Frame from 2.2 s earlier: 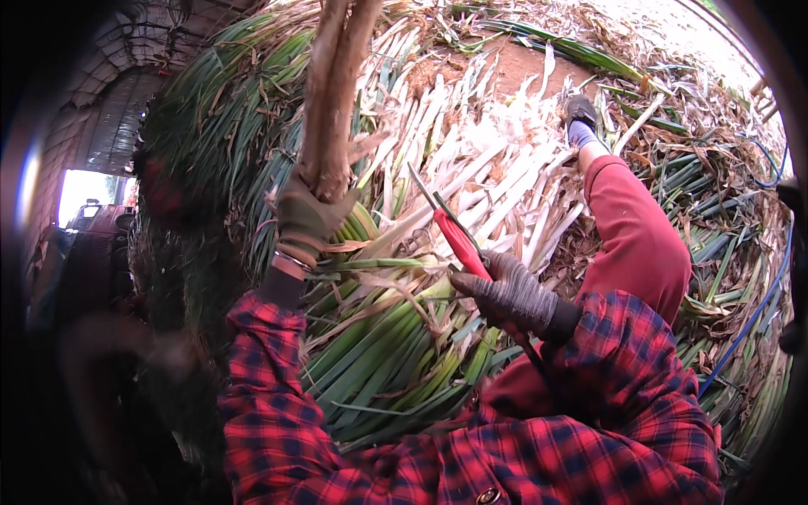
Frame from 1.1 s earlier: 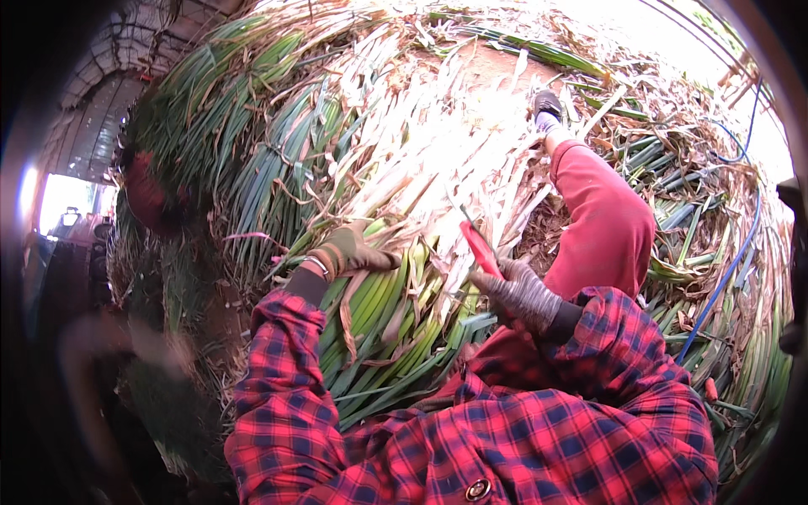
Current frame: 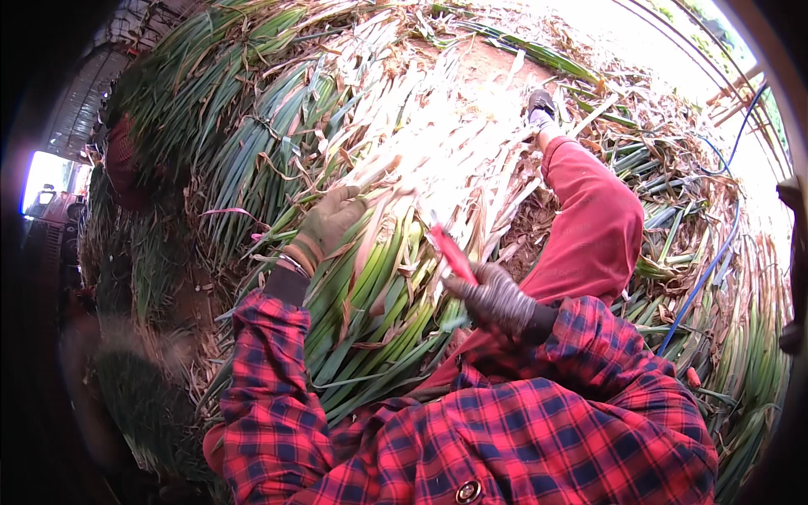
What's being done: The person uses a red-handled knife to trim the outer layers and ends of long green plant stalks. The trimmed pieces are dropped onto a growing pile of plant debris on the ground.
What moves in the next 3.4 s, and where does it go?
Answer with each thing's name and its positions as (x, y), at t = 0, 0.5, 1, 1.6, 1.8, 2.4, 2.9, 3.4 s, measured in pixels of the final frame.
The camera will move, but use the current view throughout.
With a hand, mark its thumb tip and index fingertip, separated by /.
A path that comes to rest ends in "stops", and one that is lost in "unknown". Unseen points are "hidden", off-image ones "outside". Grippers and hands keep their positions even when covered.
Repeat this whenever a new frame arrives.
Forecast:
red-handled tool with metal tip: (451, 252) (474, 235) (474, 193) (491, 154) (492, 157) (457, 277) (483, 169) (424, 258)
left hand: (372, 217)/(360, 192) (401, 263)/(381, 200) (399, 264)/(385, 201) (395, 266)/(373, 206) (401, 265)/(373, 206) (399, 253)/(375, 198) (399, 257)/(374, 201) (359, 210)/(355, 215)
right hand: (449, 278)/(455, 286) (461, 262)/(468, 272) (465, 201)/(475, 220) (474, 160)/(480, 180) (479, 168)/(486, 189) (455, 302)/(461, 304) (468, 180)/(476, 199) (424, 275)/(439, 283)

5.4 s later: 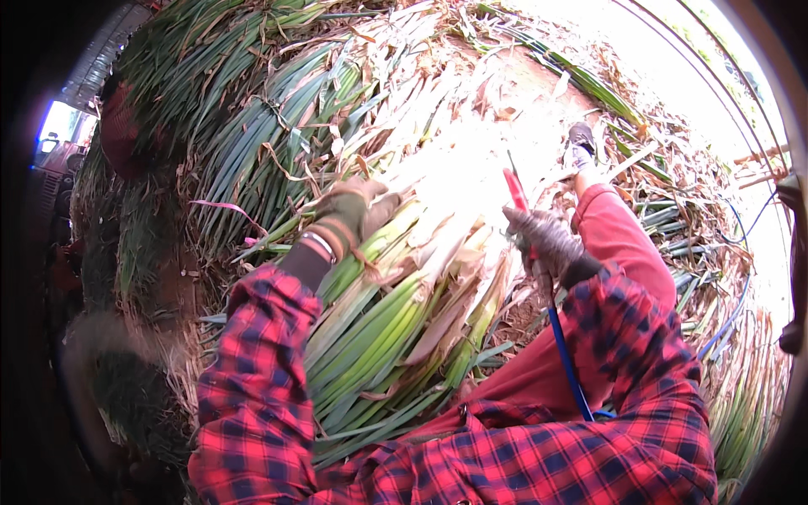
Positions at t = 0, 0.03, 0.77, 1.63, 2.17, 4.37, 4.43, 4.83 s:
red-handled tool with metal tip: (516, 192) (513, 194) (495, 210) (495, 208) (496, 208) (490, 308) (494, 311) (477, 318)
bunch of long green onions: hidden hidden (386, 138) (386, 147) (391, 130) (371, 248) stops
left hand: (395, 203)/(381, 195) (392, 186)/(382, 179) (407, 157)/(387, 144) (420, 169)/(416, 171) (400, 154)/(384, 150) (379, 265)/(380, 248) (382, 264)/(383, 247) (372, 270)/(373, 237)
right hand: (511, 210)/(518, 232) (506, 212)/(512, 234) (491, 239)/(495, 254) (492, 235)/(496, 251) (489, 235)/(493, 251) (472, 354)/(475, 357) (480, 345)/(480, 351) (466, 351)/(471, 357)

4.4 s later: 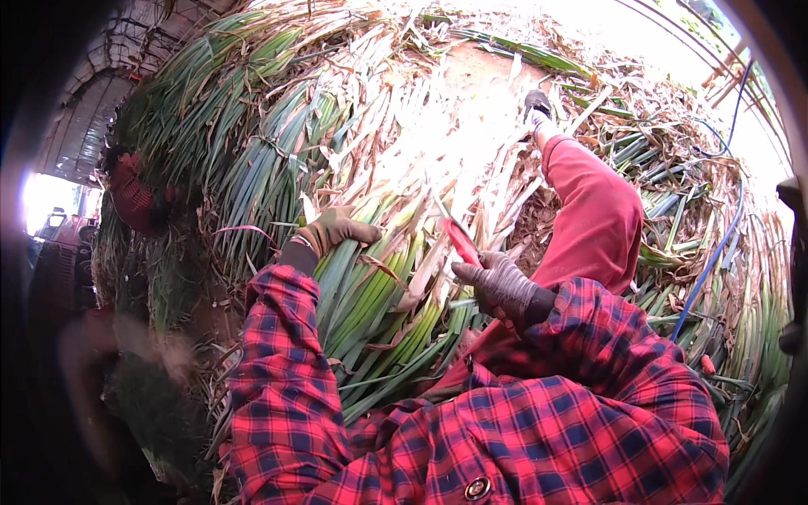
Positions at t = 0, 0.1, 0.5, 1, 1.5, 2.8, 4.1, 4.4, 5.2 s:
red-handled tool with metal tip: (460, 241) (463, 241) (454, 255) (431, 294) (433, 294) (496, 158) (422, 242) (410, 260) (458, 169)
left hand: (371, 235)/(372, 225) (373, 234)/(375, 224) (367, 242)/(366, 219) (367, 227)/(369, 220) (370, 238)/(368, 204) (367, 234)/(368, 215) (354, 224)/(361, 211) (336, 226)/(346, 219) (333, 232)/(349, 222)
right hand: (452, 282)/(461, 291) (455, 270)/(463, 283) (449, 284)/(460, 294) (430, 326)/(441, 321) (436, 324)/(445, 321) (482, 163)/(488, 182) (420, 267)/(436, 282) (413, 274)/(427, 283) (449, 182)/(466, 197)

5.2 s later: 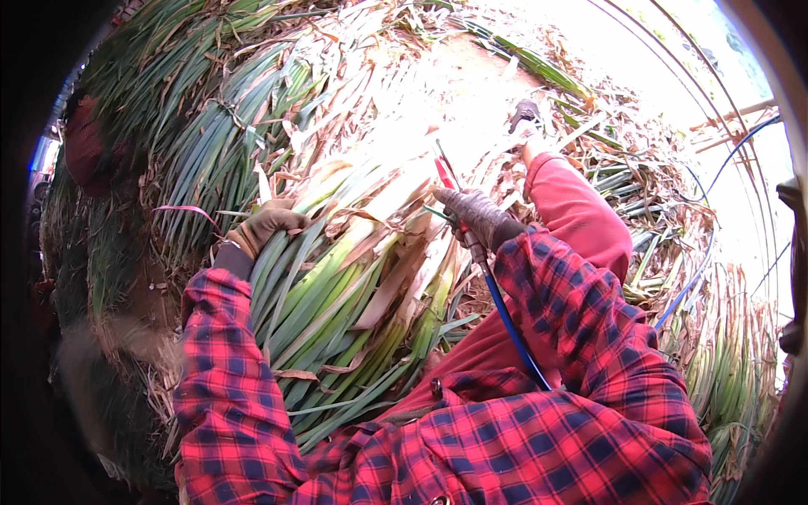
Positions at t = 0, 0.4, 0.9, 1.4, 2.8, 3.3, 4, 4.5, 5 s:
red-handled tool with metal tip: (446, 177) (464, 167) (464, 160) (476, 193) (454, 208) (485, 173) (492, 177) (441, 207) (423, 186)
bunch of long green onions: (326, 221) (328, 218) (327, 215) (331, 210) (338, 218) (332, 222) (338, 230) (350, 224) (349, 219)
left hand: (291, 230)/(309, 218) (305, 227)/(312, 223) (316, 229)/(319, 209) (310, 224)/(314, 221) (321, 231)/(316, 229) (321, 233)/(319, 231) (344, 238)/(318, 206) (332, 216)/(316, 225) (329, 155)/(322, 155)
right hand: (433, 189)/(449, 209) (451, 176)/(461, 201) (453, 168)/(458, 188) (463, 201)/(465, 223) (441, 222)/(441, 236) (471, 175)/(468, 195) (482, 183)/(478, 205) (441, 229)/(445, 247) (424, 214)/(424, 232)

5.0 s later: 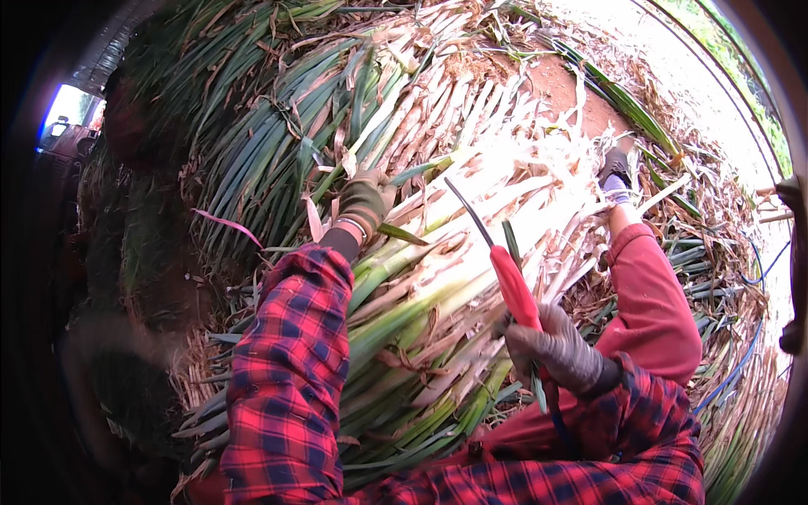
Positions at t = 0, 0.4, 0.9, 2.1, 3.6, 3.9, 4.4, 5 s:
red-handled tool with metal tip: (513, 284) (524, 292) (544, 290) (549, 281) (517, 362) (537, 294) (564, 225) (553, 250)
bunch of long green onions: hidden (375, 148) (392, 120) (380, 124) (408, 315) (410, 314) (412, 329) (417, 328)
left hand: (392, 186)/(384, 183) (390, 156)/(379, 136) (406, 135)/(393, 102) (394, 128)/(382, 114) (417, 349)/(393, 290) (419, 351)/(394, 280) (420, 361)/(401, 302) (427, 361)/(403, 309)
right hand: (511, 330)/(502, 335) (515, 337)/(505, 334) (532, 324)/(516, 325) (541, 323)/(530, 325) (506, 393)/(505, 395) (522, 315)/(522, 325) (542, 237)/(545, 262) (537, 265)/(537, 277)

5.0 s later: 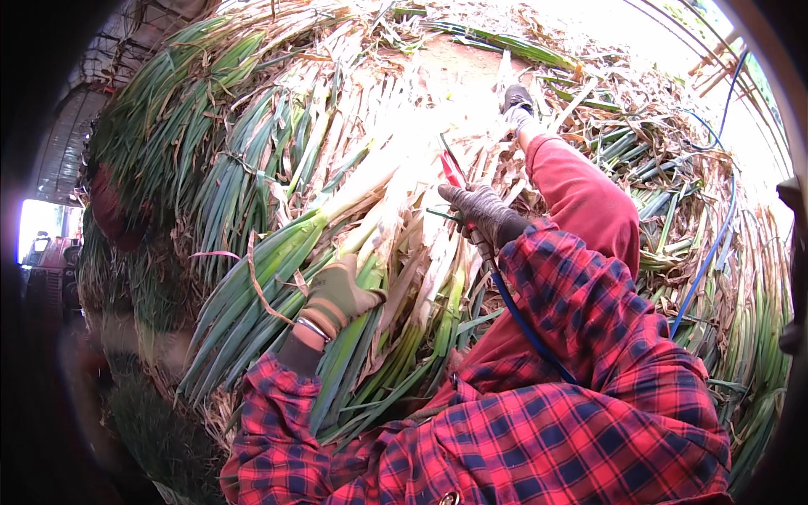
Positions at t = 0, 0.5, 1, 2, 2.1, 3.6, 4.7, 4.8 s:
red-handled tool with metal tip: (452, 173) (458, 164) (458, 162) (473, 167) (475, 164) (433, 225) (445, 211) (443, 208)
bunch of long green onions: (365, 268) (371, 269) (376, 267) (386, 264) (389, 263) (392, 246) stops
bunch of brown-skinned green onions: hidden hidden hidden hidden hidden (325, 161) (302, 146) (285, 144)
left hand: (382, 294)/(354, 261) (387, 296)/(363, 261) (391, 296)/(371, 271) (393, 288)/(370, 251) (391, 286)/(371, 253) (334, 157)/(320, 146) (319, 151)/(292, 138) (304, 151)/(280, 139)
right hand: (440, 188)/(452, 201) (443, 179)/(453, 195) (446, 177)/(455, 193) (460, 188)/(464, 200) (464, 184)/(468, 195) (423, 253)/(425, 252) (438, 239)/(440, 247) (441, 238)/(443, 247)

